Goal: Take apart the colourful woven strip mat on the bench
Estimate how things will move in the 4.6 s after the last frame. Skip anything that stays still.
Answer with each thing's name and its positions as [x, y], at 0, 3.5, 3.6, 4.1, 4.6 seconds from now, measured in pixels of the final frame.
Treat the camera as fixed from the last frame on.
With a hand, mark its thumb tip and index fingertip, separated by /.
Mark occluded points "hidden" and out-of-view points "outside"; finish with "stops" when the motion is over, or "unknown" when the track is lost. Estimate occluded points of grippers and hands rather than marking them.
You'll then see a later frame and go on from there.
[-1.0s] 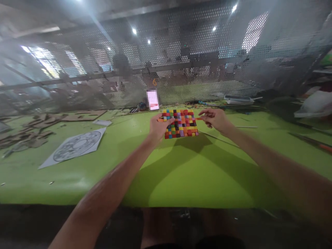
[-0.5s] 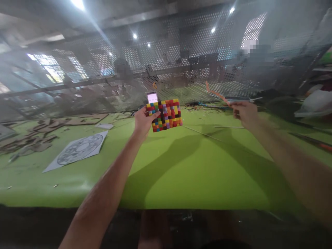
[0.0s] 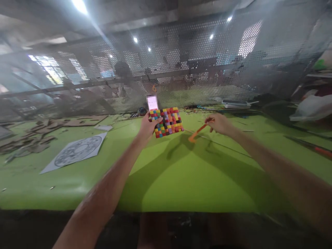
colourful woven strip mat: [167, 122] [181, 133] [182, 132] [185, 133] [189, 135]
orange strip: [198, 132] [184, 154] stops
right hand: [207, 124]/[206, 125] [189, 129]/[189, 131] [189, 129]/[189, 131] [190, 128]/[190, 128] unknown

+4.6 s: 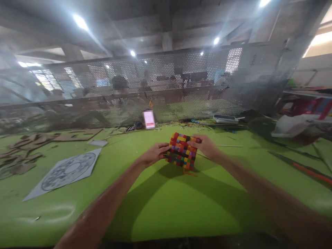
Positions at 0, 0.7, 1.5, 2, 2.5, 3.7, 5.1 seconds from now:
colourful woven strip mat: [183, 151] [179, 149] [171, 164] [171, 166] [170, 166] [167, 167] [175, 145]
left hand: [174, 148]/[175, 148] [173, 149]/[171, 142] [178, 156]/[177, 154] [176, 158]/[176, 156] [176, 158]/[175, 155] [174, 161]/[175, 158] [171, 148]/[169, 140]

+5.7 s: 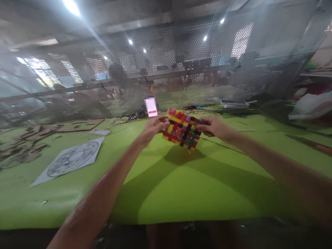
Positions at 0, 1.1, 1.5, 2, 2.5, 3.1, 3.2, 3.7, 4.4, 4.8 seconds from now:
colourful woven strip mat: [183, 129] [182, 137] [183, 141] [182, 140] [180, 139] [189, 182] [190, 186] [185, 201] [176, 169] [166, 151]
orange strip: hidden hidden hidden hidden hidden [203, 179] [203, 178] [192, 142] [204, 119] [188, 136]
left hand: [171, 124]/[169, 121] [181, 138]/[179, 135] [180, 142]/[179, 138] [178, 142]/[177, 139] [178, 135]/[175, 137] [193, 164]/[183, 169] [195, 166]/[182, 172] [195, 187]/[182, 184] [179, 157]/[177, 162] [164, 142]/[159, 146]
right hand: [193, 126]/[199, 128] [200, 130]/[197, 133] [207, 138]/[206, 140] [202, 141]/[196, 139] [199, 137]/[199, 140] [189, 149]/[188, 148] [184, 151]/[192, 154] [183, 129]/[193, 136] [203, 123]/[205, 124] [199, 128]/[197, 125]

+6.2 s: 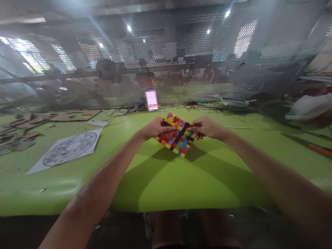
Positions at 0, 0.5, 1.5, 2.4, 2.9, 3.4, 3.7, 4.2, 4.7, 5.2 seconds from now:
colourful woven strip mat: [176, 135] [176, 123] [177, 122] [179, 125] stops
left hand: [177, 130]/[174, 130] [179, 125]/[176, 119] [177, 121]/[174, 117] [172, 130]/[173, 124] [181, 128]/[180, 124] stops
right hand: [186, 131]/[192, 134] [185, 128]/[186, 125] [185, 133]/[186, 130] [187, 123]/[187, 123] [187, 121]/[190, 121] [188, 121]/[189, 119] [187, 121]/[193, 123] [188, 121]/[189, 120] [190, 122]/[198, 120] [188, 122]/[197, 127]

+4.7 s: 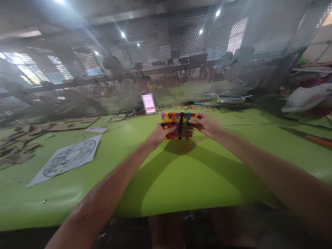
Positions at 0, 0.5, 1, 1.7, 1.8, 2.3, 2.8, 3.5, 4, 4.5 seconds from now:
colourful woven strip mat: [178, 126] [177, 126] [174, 118] [180, 117] [176, 118] [179, 126] [175, 124] [167, 121] [156, 119] [160, 118]
yellow strip: hidden hidden [181, 101] [174, 96] [168, 100] [176, 117] [171, 114] [190, 114] [204, 110] [189, 128]
left hand: [178, 127]/[176, 123] [178, 127]/[176, 124] [168, 121]/[173, 116] [179, 130]/[177, 111] [176, 125]/[166, 107] [178, 130]/[175, 125] [175, 126]/[173, 122] [168, 123]/[165, 121] [158, 120]/[157, 118] [162, 119]/[160, 118]
right hand: [188, 121]/[196, 118] [186, 121]/[195, 126] [191, 113]/[191, 109] [182, 122]/[186, 125] [184, 124]/[189, 127] [182, 122]/[189, 124] [189, 120]/[187, 116] [199, 114]/[204, 116] [213, 100]/[223, 105] [193, 127]/[197, 130]

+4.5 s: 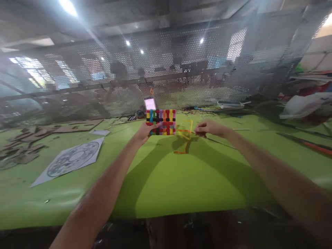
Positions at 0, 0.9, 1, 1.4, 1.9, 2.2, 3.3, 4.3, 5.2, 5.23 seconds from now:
colourful woven strip mat: [161, 122] [179, 126] [180, 126] [178, 126] [178, 125] [180, 125] [182, 131] [182, 132] [184, 131] [185, 131]
yellow strip: [189, 133] [186, 142] [186, 142] [186, 142] [186, 142] [186, 142] hidden hidden hidden hidden
left hand: [163, 124]/[161, 122] [179, 128]/[176, 125] [179, 127]/[176, 125] [178, 128]/[176, 125] [177, 127]/[175, 125] [168, 123]/[167, 118] [180, 130]/[179, 125] [179, 129]/[178, 125] [181, 131]/[178, 127] [181, 132]/[179, 127]
right hand: [192, 132]/[197, 135] [187, 126]/[188, 126] [187, 126]/[189, 127] [189, 125]/[190, 127] [189, 123]/[190, 123] [192, 124]/[192, 122] [187, 121]/[187, 120] [190, 121]/[195, 120] [192, 120]/[197, 120] [192, 119]/[197, 119]

